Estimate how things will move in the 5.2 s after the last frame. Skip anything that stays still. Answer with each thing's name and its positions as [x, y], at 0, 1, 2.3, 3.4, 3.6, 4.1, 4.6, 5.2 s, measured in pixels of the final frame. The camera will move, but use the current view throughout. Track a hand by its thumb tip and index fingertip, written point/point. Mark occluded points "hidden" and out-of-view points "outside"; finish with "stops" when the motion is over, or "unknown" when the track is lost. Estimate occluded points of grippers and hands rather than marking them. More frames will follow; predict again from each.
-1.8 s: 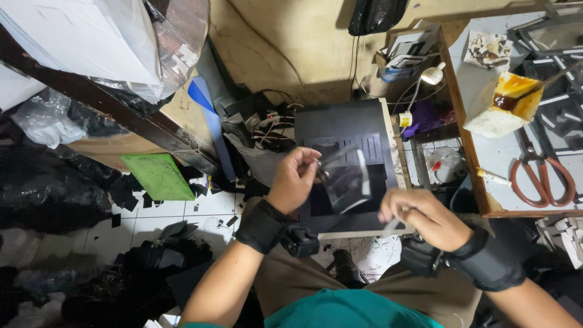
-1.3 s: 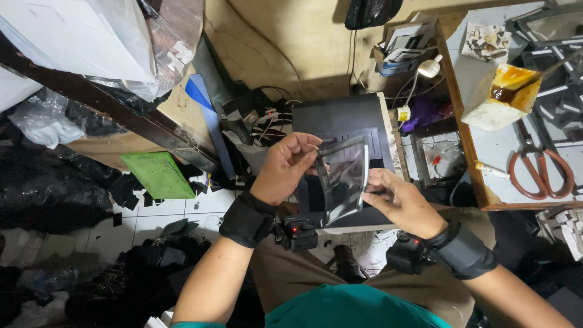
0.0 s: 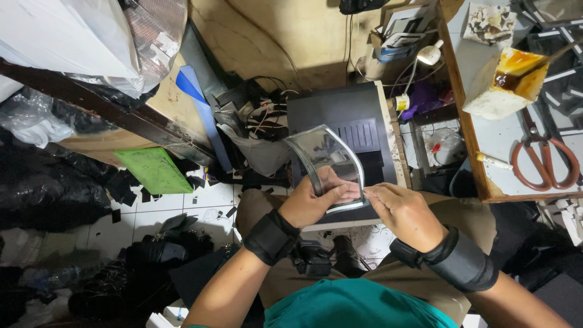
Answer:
clear plastic pocket with dark trim: [329, 168] [317, 172] [265, 152] [299, 152] [313, 156] [321, 158] stops
left hand: [343, 187]/[344, 186] [328, 179]/[328, 181] [280, 158]/[280, 161] [323, 183]/[319, 155] [332, 189]/[328, 158] [341, 192]/[337, 161] [343, 192]/[339, 163] [347, 193]/[342, 163]
right hand: [370, 196]/[368, 192] [390, 190]/[384, 182] [374, 234]/[382, 235] [364, 177]/[363, 168] [353, 186]/[354, 175] [350, 194]/[350, 192] [354, 195]/[351, 191] [358, 195]/[355, 190]

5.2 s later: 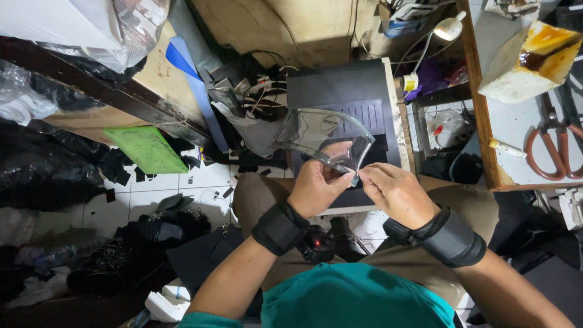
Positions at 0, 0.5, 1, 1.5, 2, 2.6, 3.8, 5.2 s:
clear plastic pocket with dark trim: [328, 138] [339, 138] [339, 135] [339, 139] [323, 139] [383, 142] [357, 186] [347, 188]
left hand: [354, 177]/[349, 145] [371, 174]/[368, 141] [363, 172]/[357, 140] [359, 174]/[355, 140] [329, 162]/[326, 138] [309, 153]/[304, 151] [302, 195]/[299, 196] [304, 188]/[302, 196]
right hand: [365, 180]/[362, 174] [373, 176]/[373, 175] [378, 176]/[374, 172] [387, 172]/[384, 167] [402, 211]/[407, 212] [455, 175]/[457, 165] [408, 193]/[409, 180] [392, 176]/[393, 168]

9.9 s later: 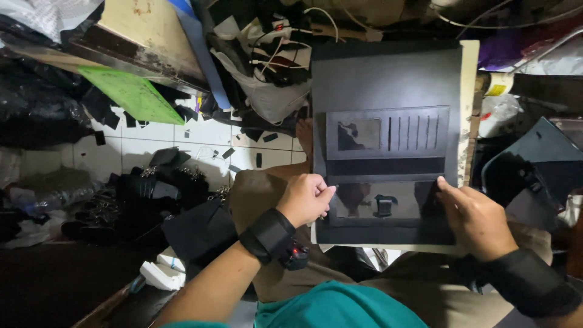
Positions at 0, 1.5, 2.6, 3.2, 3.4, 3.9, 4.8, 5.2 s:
clear plastic pocket with dark trim: [384, 200] [386, 216] [394, 212] stops
left hand: [332, 191]/[323, 203] [331, 217]/[329, 178] [386, 246]/[400, 223] [401, 243]/[422, 219] [403, 243]/[421, 221] [409, 250]/[420, 225] [341, 201]/[341, 179] [337, 194]/[339, 172]
right hand: [448, 203]/[440, 179] [436, 228]/[437, 195] [422, 249]/[414, 228] [448, 249]/[437, 222] [452, 240]/[442, 212] [453, 218]/[443, 191] [460, 211]/[452, 182] [382, 226]/[358, 208]

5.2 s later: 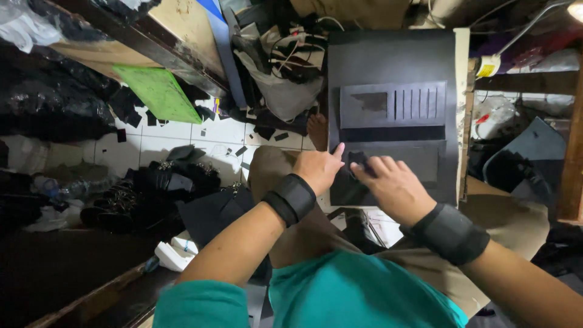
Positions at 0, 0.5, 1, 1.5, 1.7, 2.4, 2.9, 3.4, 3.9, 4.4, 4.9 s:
clear plastic pocket with dark trim: [394, 161] [394, 161] [394, 161] [394, 161] [394, 161] [394, 161] [394, 161] [395, 159] [405, 160] [376, 147] [336, 137]
black folder panel with card slots: [392, 117] [392, 117] [392, 117] [392, 117] [392, 117] [392, 117] [392, 117] [397, 116] [402, 116] [388, 107] [360, 106]
left hand: [339, 164]/[341, 145] [343, 184]/[336, 141] [363, 191]/[363, 183] [364, 196]/[367, 185] [339, 184]/[344, 172] [334, 177]/[338, 151] [340, 155]/[333, 151] [345, 141]/[324, 130] [376, 194]/[394, 166] [384, 234]/[353, 227] [317, 151]/[315, 156]
right hand: [379, 184]/[357, 169] [383, 208]/[361, 188] [391, 207]/[378, 191] [431, 214]/[416, 185] [446, 204]/[432, 178] [448, 180]/[435, 151] [448, 167]/[456, 144] [454, 154]/[460, 135] [451, 157]/[458, 128] [450, 146]/[455, 118] [406, 152]/[412, 126]

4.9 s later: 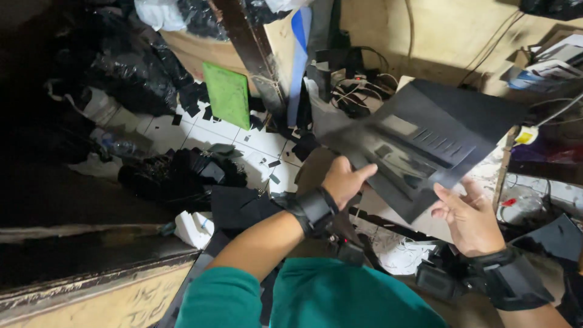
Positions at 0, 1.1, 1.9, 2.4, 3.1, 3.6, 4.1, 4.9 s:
clear plastic pocket with dark trim: [394, 160] [212, 290] outside outside hidden hidden hidden hidden
black folder panel with card slots: [424, 141] [236, 258] [226, 279] [220, 288] [245, 284] hidden hidden hidden
left hand: [371, 169]/[365, 174] [202, 310]/[198, 294] outside [193, 301]/[183, 296] [244, 227]/[240, 211] [412, 188]/[421, 168] [453, 215]/[447, 206] [457, 215]/[442, 210]
right hand: [444, 194]/[452, 178] [380, 201]/[378, 187] [368, 202]/[367, 187] [408, 173]/[404, 161] [461, 232]/[456, 218] [531, 263]/[528, 247] [517, 261]/[519, 247] outside

